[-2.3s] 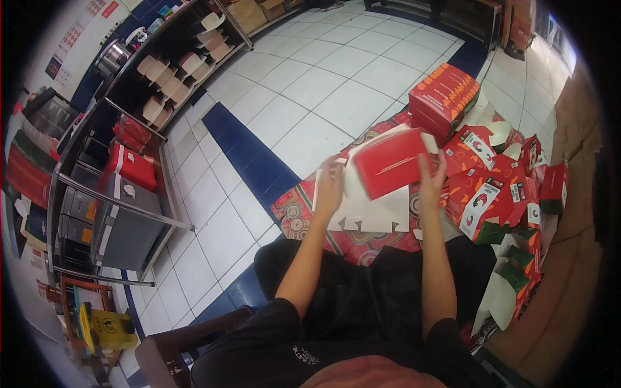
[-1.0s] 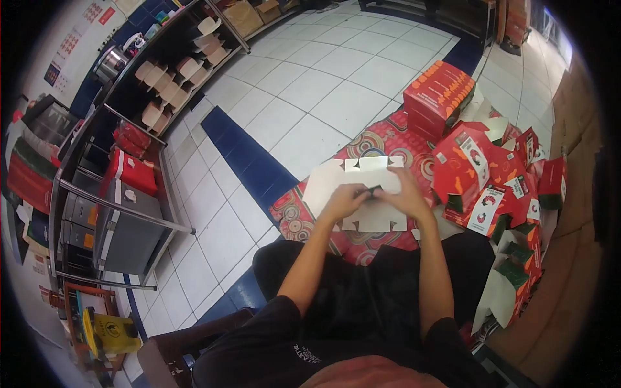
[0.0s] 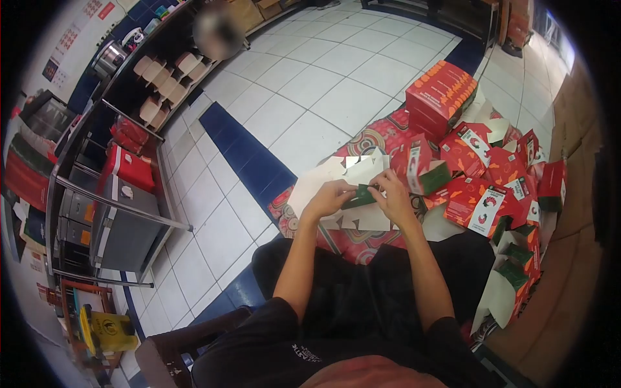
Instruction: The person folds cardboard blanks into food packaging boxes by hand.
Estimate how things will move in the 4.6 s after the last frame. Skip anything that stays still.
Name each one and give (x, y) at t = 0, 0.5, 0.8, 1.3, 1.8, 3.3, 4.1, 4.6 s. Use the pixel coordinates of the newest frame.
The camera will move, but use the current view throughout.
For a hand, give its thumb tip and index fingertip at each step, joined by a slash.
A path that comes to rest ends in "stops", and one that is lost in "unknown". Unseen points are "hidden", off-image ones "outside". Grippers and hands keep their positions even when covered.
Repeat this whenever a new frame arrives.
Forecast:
red and green cardboard food box: (344, 184) (335, 186) (341, 166) (328, 177) (322, 182) (333, 173) (332, 179) (335, 168)
left hand: (352, 193)/(356, 189) (357, 201)/(361, 194) (349, 166)/(344, 158) (371, 182)/(369, 169) (359, 172)/(354, 167) (345, 168)/(338, 158) (350, 171)/(337, 156) (364, 180)/(356, 170)
right hand: (373, 189)/(375, 184) (367, 196)/(368, 185) (358, 193)/(367, 176) (376, 182)/(377, 173) (364, 194)/(363, 186) (374, 183)/(372, 164) (371, 188)/(368, 181) (372, 186)/(369, 180)

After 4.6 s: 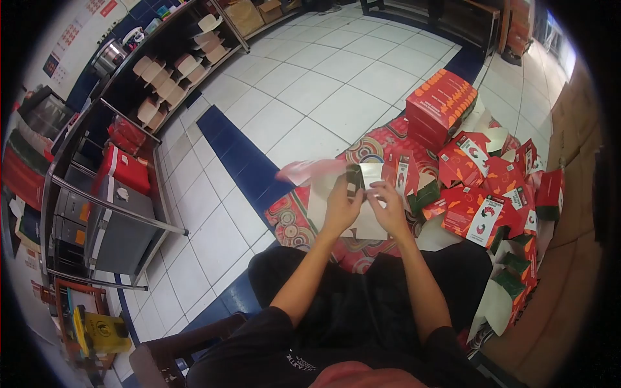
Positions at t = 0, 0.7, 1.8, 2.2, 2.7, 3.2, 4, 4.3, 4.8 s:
red and green cardboard food box: (335, 178) (352, 186) (358, 189) (358, 191) (429, 146) (492, 181) stops
red and green cardboard food box: (365, 225) (365, 225) (365, 225) (365, 225) (365, 225) (373, 208) (391, 205) (390, 205) (370, 206)
left hand: (363, 190)/(355, 179) (353, 196)/(355, 189) (353, 200)/(352, 186) (350, 193)/(348, 183) (370, 203)/(363, 182) (367, 239)/(375, 215) (351, 193)/(349, 192) (345, 195)/(344, 192) (348, 204)/(349, 200)
right hand: (371, 195)/(368, 189) (390, 181)/(388, 172) (371, 204)/(371, 192) (362, 215)/(362, 191) (475, 165)/(460, 152) (459, 164)/(439, 152) (381, 201)/(385, 192) (388, 194)/(386, 186) (376, 197)/(380, 191)

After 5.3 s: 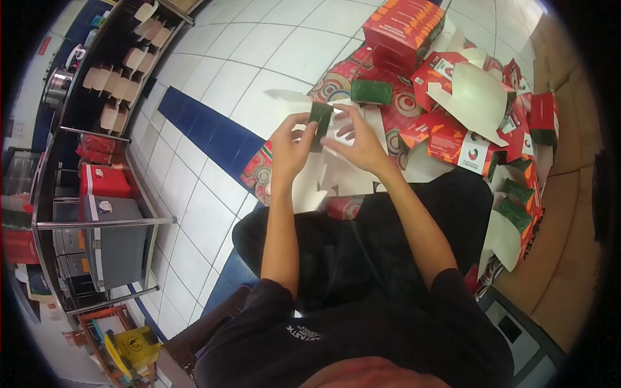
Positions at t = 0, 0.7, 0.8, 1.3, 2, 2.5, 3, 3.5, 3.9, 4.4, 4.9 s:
red and green cardboard food box: (312, 131) (280, 138) (274, 133) (272, 135) (288, 94) (322, 129) (326, 127) (324, 120) (330, 110) (347, 121) (332, 131)
left hand: (316, 124)/(312, 119) (337, 126)/(328, 114) (328, 122)/(319, 114) (337, 126)/(332, 125) (320, 137)/(335, 119) (298, 116)/(280, 109) (328, 124)/(316, 109) (324, 125)/(315, 114) (327, 124)/(316, 106) (321, 144)/(330, 126) (324, 134)/(324, 126)
right hand: (325, 144)/(336, 107) (348, 127)/(347, 118) (340, 131)/(337, 119) (339, 137)/(340, 125) (348, 119)/(359, 92) (343, 138)/(333, 118) (345, 131)/(342, 122) (341, 137)/(337, 129) (337, 132)/(334, 128) (349, 125)/(345, 109) (340, 137)/(336, 121)

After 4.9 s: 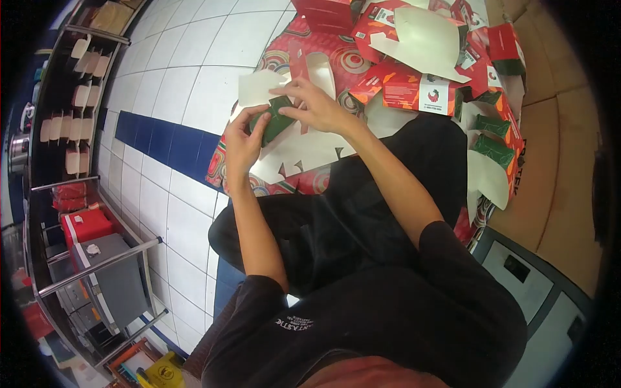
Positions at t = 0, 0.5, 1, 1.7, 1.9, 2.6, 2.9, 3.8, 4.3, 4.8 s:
red and green cardboard food box: (269, 109) (265, 116) (265, 121) (265, 120) (263, 111) (383, 22) (315, 55) stops
red and green cardboard food box: (296, 152) (296, 152) (296, 152) (296, 152) (296, 152) (278, 124) (296, 116) (270, 135) (259, 133) (227, 110)
left hand: (266, 114)/(265, 106) (265, 122)/(264, 115) (265, 125)/(265, 117) (250, 113)/(251, 114) (245, 110)/(253, 107) (323, 160)/(320, 137) (290, 126)/(291, 125) (267, 132)/(275, 121) (272, 135)/(274, 121) (220, 116)/(208, 118)
right hand: (283, 112)/(276, 97) (277, 119)/(271, 106) (278, 118)/(273, 109) (277, 142)/(265, 108) (278, 129)/(268, 98) (396, 39)/(352, 25) (312, 70)/(296, 61) (284, 122)/(284, 113) (280, 129)/(278, 114) (265, 142)/(257, 96)

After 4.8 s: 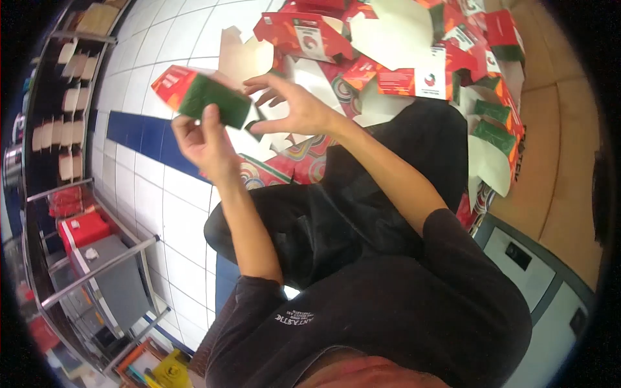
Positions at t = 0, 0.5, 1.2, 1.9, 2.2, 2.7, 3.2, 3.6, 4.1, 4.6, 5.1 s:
red and green cardboard food box: (212, 102) (206, 118) (203, 110) (197, 108) (228, 107) (227, 107) (213, 119) (212, 117) (211, 125) (204, 126) (211, 126)
left hand: (207, 109)/(194, 111) (247, 96)/(226, 93) (254, 94)/(243, 98) (251, 111)/(241, 99) (270, 107)/(239, 85) (223, 103)/(222, 98) (242, 97)/(224, 89) (224, 98)/(216, 91) (240, 97)/(232, 86) stops
right hand: (255, 133)/(245, 85) (267, 96)/(263, 85) (266, 105)/(264, 98) (258, 122)/(254, 57) (275, 82)/(267, 63) (272, 95)/(269, 76) (267, 95)/(259, 87) (267, 107)/(252, 100) (268, 99)/(261, 90) stops

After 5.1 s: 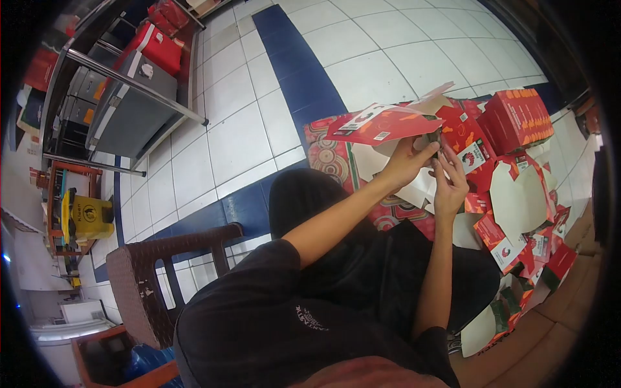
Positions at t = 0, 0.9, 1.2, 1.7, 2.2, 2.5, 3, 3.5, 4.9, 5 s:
red and green cardboard food box: (390, 128) (428, 147) (433, 141) (425, 154) (425, 152) (417, 152) (435, 155) (553, 266) (533, 296) (533, 296)
red and green cardboard food box: (409, 186) (409, 186) (409, 186) (409, 186) (409, 186) (409, 186) (409, 186) (418, 167) (445, 193) (456, 203)
left hand: (436, 144)/(431, 123) (429, 170)/(433, 162) (419, 147)/(414, 142) (428, 151)/(416, 153) (423, 150)/(410, 150) (424, 155)/(414, 152) (412, 115)/(416, 112) (402, 181)/(409, 151) (415, 158)/(410, 160) (418, 157)/(414, 159)
right hand: (435, 162)/(437, 152) (449, 158)/(443, 149) (459, 157)/(452, 149) (435, 160)/(437, 153) (424, 164)/(434, 155) (420, 169)/(428, 157) (427, 174)/(447, 151) (541, 229)/(542, 197) (443, 202)/(457, 176) (456, 186)/(483, 162)

